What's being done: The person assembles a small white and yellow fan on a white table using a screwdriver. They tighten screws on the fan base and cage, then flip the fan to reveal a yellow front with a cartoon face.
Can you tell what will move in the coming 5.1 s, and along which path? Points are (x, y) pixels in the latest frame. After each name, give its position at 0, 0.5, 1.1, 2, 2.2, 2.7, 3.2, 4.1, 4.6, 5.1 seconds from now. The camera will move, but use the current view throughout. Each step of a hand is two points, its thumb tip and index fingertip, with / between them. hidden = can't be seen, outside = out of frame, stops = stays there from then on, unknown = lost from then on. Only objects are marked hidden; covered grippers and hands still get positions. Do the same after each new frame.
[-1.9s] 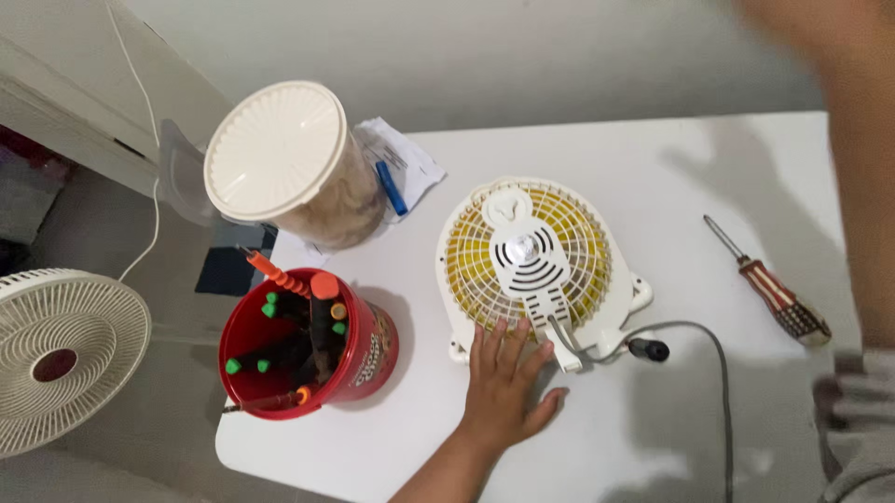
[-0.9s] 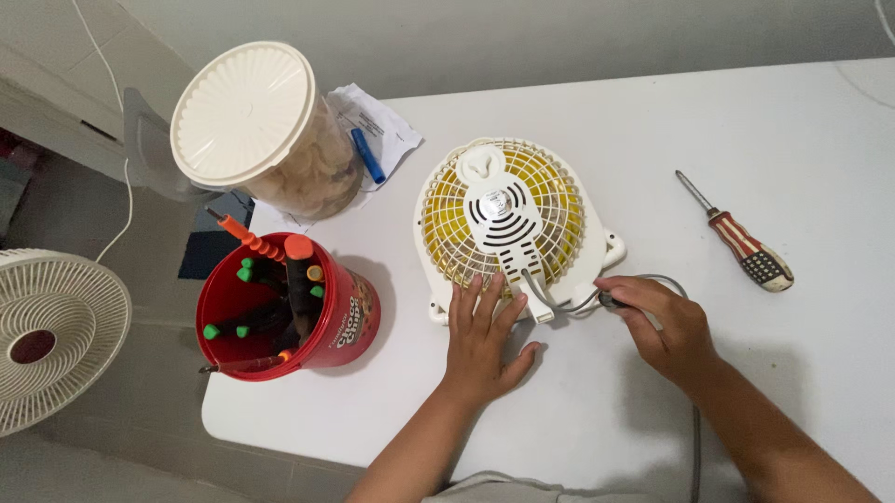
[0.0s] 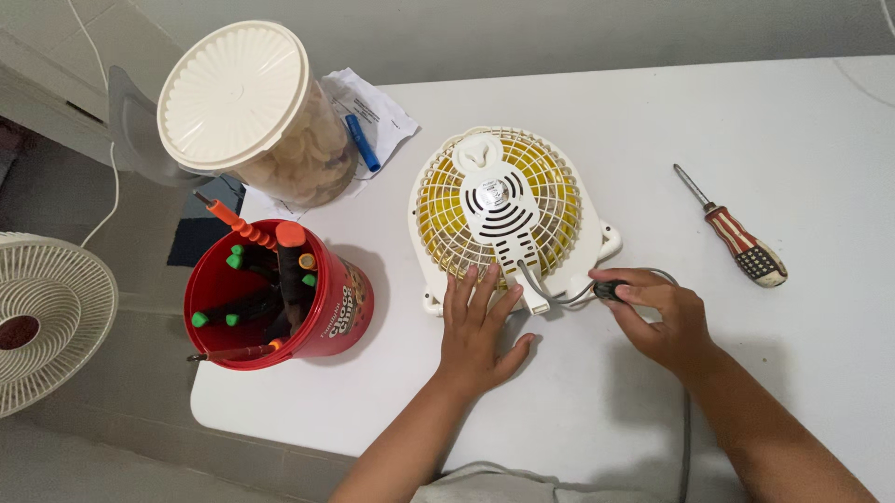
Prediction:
left hand: (532, 335)/(519, 288) (531, 335)/(520, 287) (533, 335)/(519, 286) (538, 351)/(534, 319) (558, 374)/(575, 363) (582, 355)/(583, 297) (592, 350)/(589, 295) (566, 324)/(579, 287) (572, 326)/(582, 290) (565, 321)/(573, 288)
right hand: (604, 302)/(626, 290) (599, 294)/(622, 285) (604, 291)/(617, 281) (601, 294)/(621, 281) (617, 291)/(622, 285) (594, 288)/(620, 274) (590, 290)/(616, 280) (589, 304)/(609, 299) (595, 301)/(608, 294) (599, 301)/(606, 294)

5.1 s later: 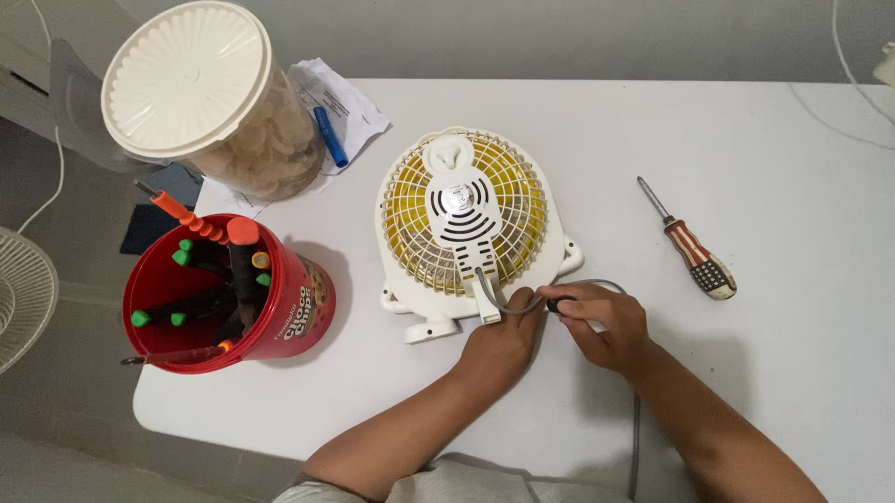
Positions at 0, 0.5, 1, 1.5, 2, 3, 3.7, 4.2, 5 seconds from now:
left hand: (528, 328)/(537, 295) (527, 325)/(535, 293) (526, 324)/(533, 290) (530, 332)/(535, 289) (534, 342)/(535, 291) (536, 343)/(533, 292) (538, 349)/(533, 291) stops

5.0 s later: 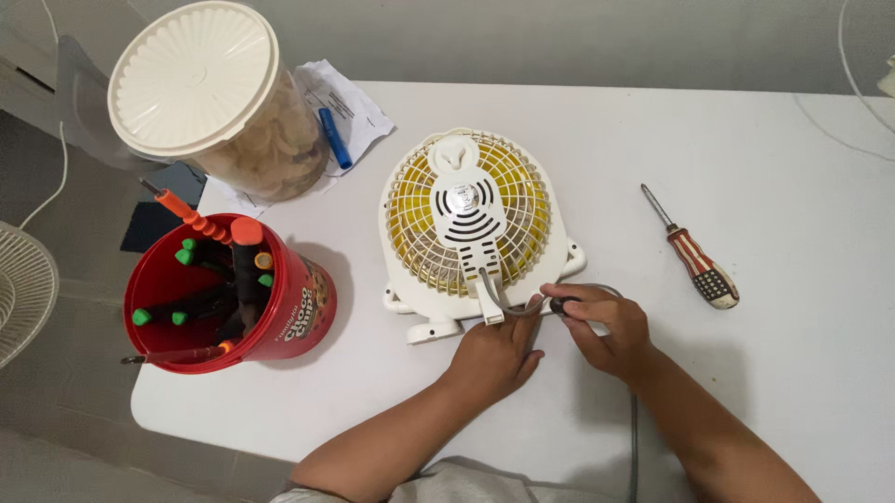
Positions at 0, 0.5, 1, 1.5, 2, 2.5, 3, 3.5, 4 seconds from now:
small black-handled screwdriver: (562, 305) (561, 307) (564, 302) (565, 306) (558, 310) (557, 309) (572, 308) (590, 307) (455, 358)
left hand: (537, 359)/(532, 299) (537, 359)/(533, 300) (529, 394)/(528, 333) (429, 354)/(420, 317) (425, 346)/(419, 319) (423, 346)/(417, 319) (428, 348)/(419, 321) (428, 349)/(420, 325) (441, 363)/(432, 336)
right hand: (564, 316)/(576, 308) (557, 319)/(573, 311) (564, 312)/(568, 297) (566, 332)/(588, 311) (562, 327)/(595, 319) (597, 325)/(574, 304) (577, 321)/(569, 299) (578, 328)/(597, 304) (473, 380)/(468, 361)

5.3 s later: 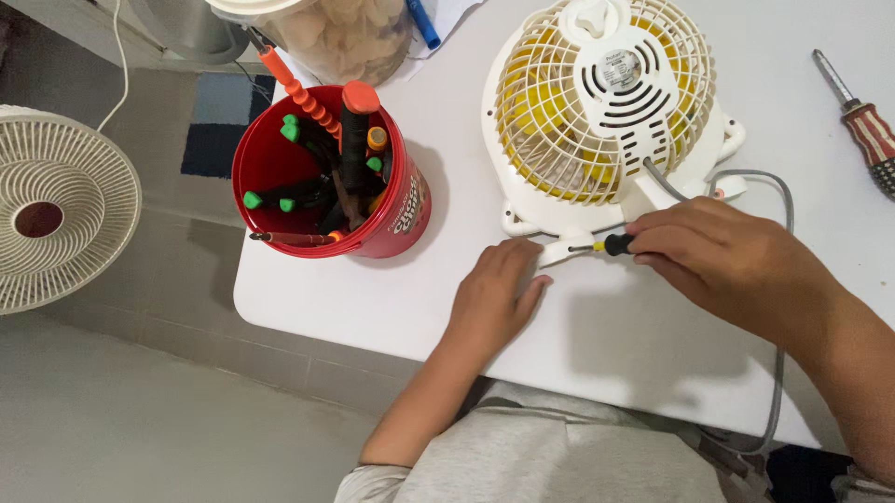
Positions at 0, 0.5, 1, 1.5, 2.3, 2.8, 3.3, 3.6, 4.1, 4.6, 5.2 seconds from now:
small white and yellow fan: (601, 115) (601, 117) (594, 119) (600, 144) (599, 149) stops
small black-handled screwdriver: (615, 245) (631, 252) (646, 260) (660, 267) (736, 236) (739, 234) (732, 244) (738, 243) stops
left hand: (547, 282)/(537, 248) (552, 275)/(548, 246) (554, 278)/(550, 252) (620, 306)/(612, 271) (679, 315)/(679, 258) (687, 302)/(678, 262) (685, 305)/(679, 261) (682, 306)/(680, 262) (676, 310)/(679, 264) (679, 312)/(683, 265) (682, 308)/(689, 264)
right hand: (646, 263)/(647, 249) (612, 264)/(583, 252) (601, 282)/(583, 246) (666, 281)/(680, 263) (716, 246)/(766, 225) (716, 248)/(764, 223) (716, 261)/(762, 239) (722, 261)/(766, 240) (720, 253)/(769, 235) (728, 257)/(767, 242) (721, 258)/(758, 240)

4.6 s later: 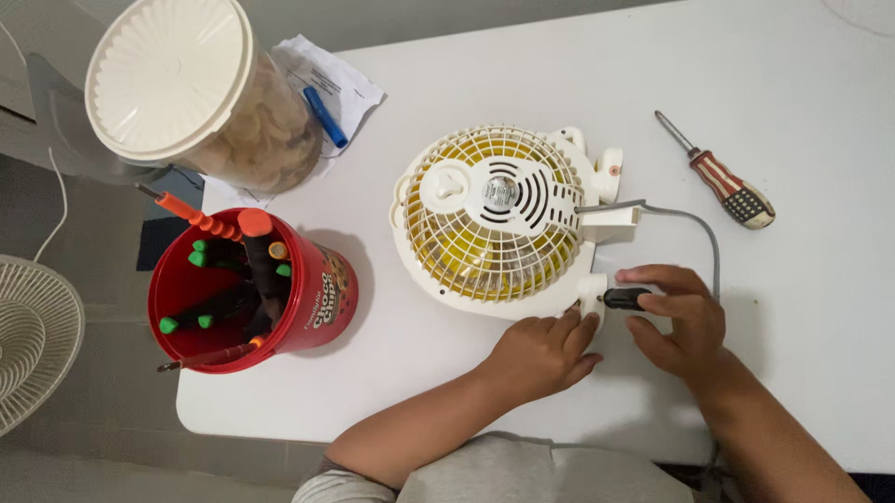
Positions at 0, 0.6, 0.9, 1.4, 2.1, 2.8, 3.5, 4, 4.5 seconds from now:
small black-handled screwdriver: (625, 298) (629, 295) (633, 290) (630, 292) (629, 296) (631, 292) (641, 283) (632, 290) (628, 290)
left hand: (595, 361)/(589, 316) (596, 358)/(594, 315) (596, 358)/(593, 315) (597, 355)/(594, 312) (600, 355)/(598, 310) (594, 353)/(601, 310) (569, 324)/(580, 302) (556, 320)/(570, 300) (557, 323)/(572, 303)
right hand: (623, 308)/(645, 295) (620, 308)/(639, 293) (623, 307)/(645, 288) (623, 305)/(643, 287) (631, 303)/(647, 291) (618, 301)/(642, 292) (636, 293)/(657, 268) (630, 300)/(647, 285) (625, 300)/(645, 284)

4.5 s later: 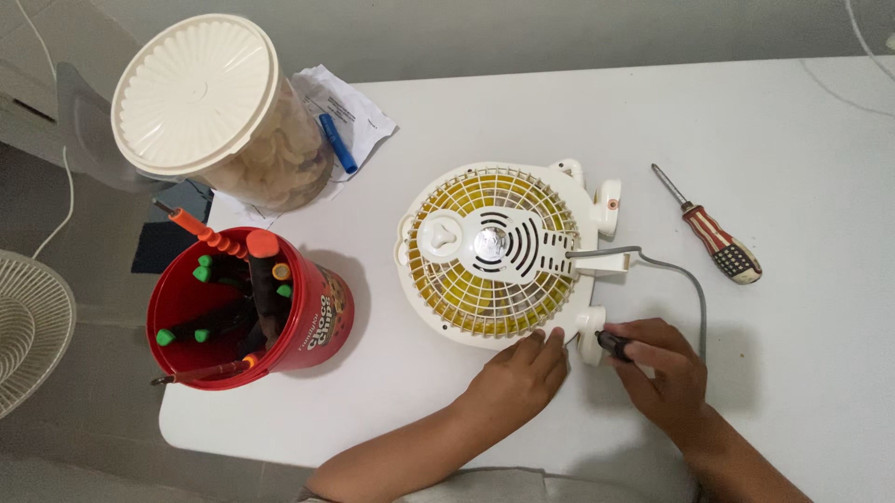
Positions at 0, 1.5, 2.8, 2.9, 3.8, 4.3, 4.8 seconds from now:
small black-handled screwdriver: (614, 345) (619, 341) (591, 368) (588, 372) (581, 362) (583, 369) (588, 363)
left hand: (543, 371)/(559, 351) (543, 369)/(555, 355) (541, 368)/(520, 349) (536, 354)/(506, 311) (514, 324)/(457, 256) stops
right hand: (610, 353)/(630, 341) (611, 348)/(632, 344) (588, 377)/(611, 368) (583, 380)/(605, 374) (586, 364)/(594, 364) (586, 371)/(595, 375) (575, 374)/(605, 366)

